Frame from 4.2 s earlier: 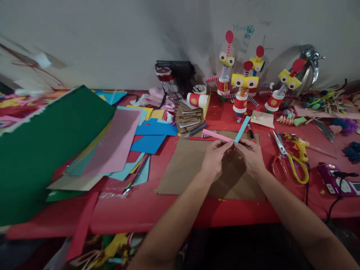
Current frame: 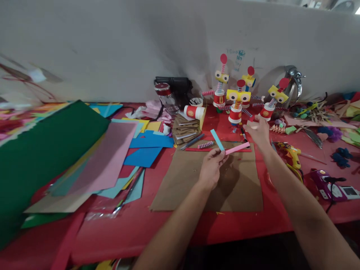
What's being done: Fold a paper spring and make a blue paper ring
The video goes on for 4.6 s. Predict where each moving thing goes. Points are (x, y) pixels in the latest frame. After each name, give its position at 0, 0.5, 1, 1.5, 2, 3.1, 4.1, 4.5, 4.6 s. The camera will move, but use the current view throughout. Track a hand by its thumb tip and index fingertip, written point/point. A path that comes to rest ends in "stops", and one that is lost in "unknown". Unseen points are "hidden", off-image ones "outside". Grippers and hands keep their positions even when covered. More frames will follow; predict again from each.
pink and blue paper strip spring: (224, 152) (230, 155) (229, 155) (226, 155) (223, 153) (228, 154) (235, 152) stops
left hand: (228, 150)/(223, 151) (233, 154)/(229, 154) (233, 153)/(229, 153) (230, 153)/(226, 153) (228, 151)/(222, 153) (230, 153)/(226, 154) (235, 153)/(236, 155) (236, 152)/(237, 153) (236, 152)/(237, 152)
right hand: (244, 126)/(252, 117) (231, 115)/(242, 104) (232, 114)/(238, 104) (233, 114)/(240, 104) (236, 143)/(236, 137) (229, 156)/(230, 154) (235, 153)/(236, 152) stops

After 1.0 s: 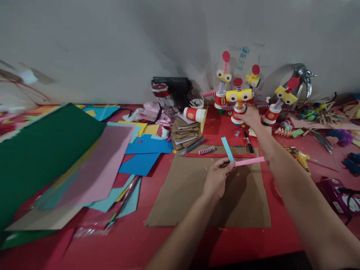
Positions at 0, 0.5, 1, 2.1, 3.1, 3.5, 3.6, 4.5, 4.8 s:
pink and blue paper strip spring: (233, 164) (230, 163) (226, 160) (232, 162) (240, 160) stops
left hand: (238, 162)/(233, 161) (234, 161)/(229, 161) (231, 159)/(225, 161) (234, 161)/(230, 161) (240, 161)/(241, 163) (242, 160)/(242, 161) (242, 161)/(243, 160) (239, 163)/(235, 161) (241, 163)/(238, 161)
right hand: (235, 117)/(242, 106) (236, 116)/(244, 106) (241, 150)/(241, 142) (233, 165)/(234, 162) (240, 161)/(241, 159) (240, 161)/(242, 158) (240, 161)/(241, 159) (238, 163)/(237, 162) (239, 163)/(239, 162)

